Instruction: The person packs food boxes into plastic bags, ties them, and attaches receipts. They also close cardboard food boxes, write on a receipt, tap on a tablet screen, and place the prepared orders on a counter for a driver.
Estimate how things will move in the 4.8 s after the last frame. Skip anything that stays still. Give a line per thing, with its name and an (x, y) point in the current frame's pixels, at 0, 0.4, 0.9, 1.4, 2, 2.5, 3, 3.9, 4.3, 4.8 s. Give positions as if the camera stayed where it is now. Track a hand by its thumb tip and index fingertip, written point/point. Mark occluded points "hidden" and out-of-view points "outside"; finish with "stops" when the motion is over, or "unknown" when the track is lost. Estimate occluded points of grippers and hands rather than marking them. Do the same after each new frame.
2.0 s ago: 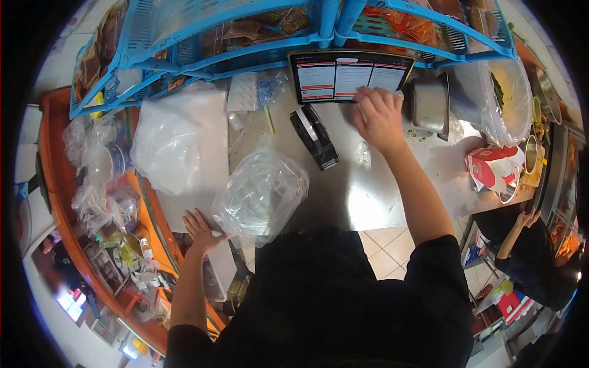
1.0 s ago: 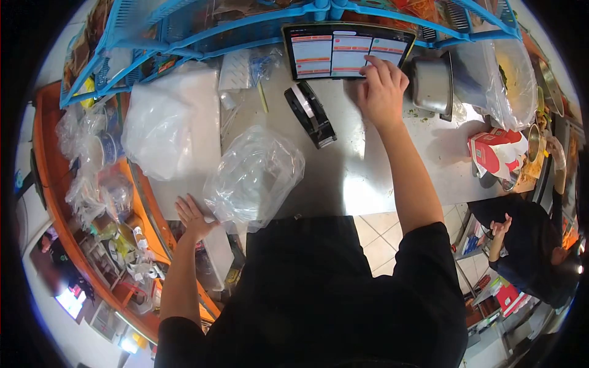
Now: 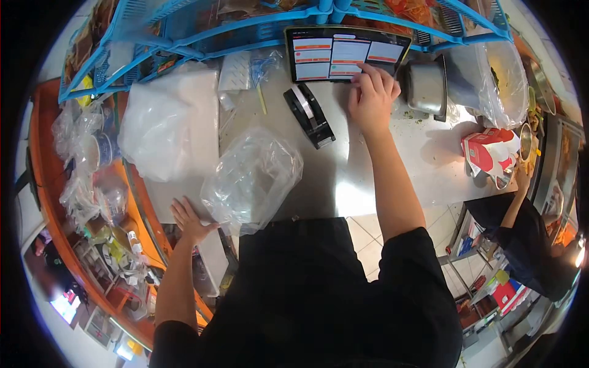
left hand: (216, 223)/(180, 196) (216, 223)/(180, 195) (216, 223)/(181, 196) (215, 223)/(181, 195) (216, 222)/(182, 196) (123, 234)/(118, 229) (112, 212)/(102, 202) (119, 229)/(110, 218) (119, 227)/(110, 218) (79, 216)/(79, 211)
right hand: (358, 84)/(356, 77) (355, 85)/(354, 78) (355, 87)/(354, 79) (352, 90)/(351, 77) (351, 105)/(354, 89) (150, 214)/(146, 209) (86, 205)/(81, 199) (111, 208)/(106, 195) (110, 206)/(107, 196) (87, 198)/(87, 195)

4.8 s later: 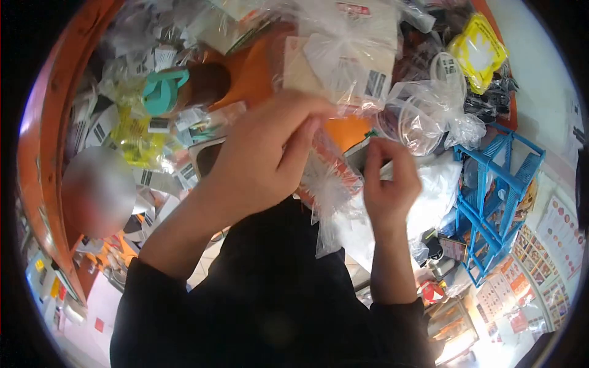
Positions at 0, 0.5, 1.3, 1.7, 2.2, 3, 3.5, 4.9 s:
cream and red Paman boxes in a plastic bag: (341, 60) (331, 50) (333, 52) (346, 43) (359, 36) (349, 33) (348, 41) (295, 104)
left hand: (318, 133)/(327, 120) (334, 85)/(359, 37) (318, 80)/(356, 68) (323, 87)/(347, 72) (330, 59)/(337, 22) (331, 34)/outside (336, 101)/(334, 61) unknown
right hand: (370, 146)/(373, 139) (336, 131)/(350, 97) (320, 142)/(329, 111) (401, 79)/(413, 51) (441, 133)/(455, 110) (435, 130)/(451, 114) outside unknown

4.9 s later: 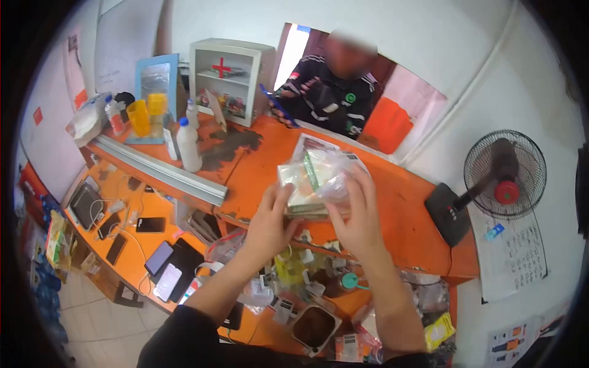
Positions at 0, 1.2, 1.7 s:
green and white food boxes in a plastic bag: (318, 182) (323, 196) (323, 196)
long white receipt paper strip: hidden (241, 279) (156, 308)
left hand: (298, 218)/(289, 183) (232, 282)/(233, 273) (114, 287)/(107, 283)
right hand: (342, 198)/(354, 177) (330, 364)/(327, 363) outside

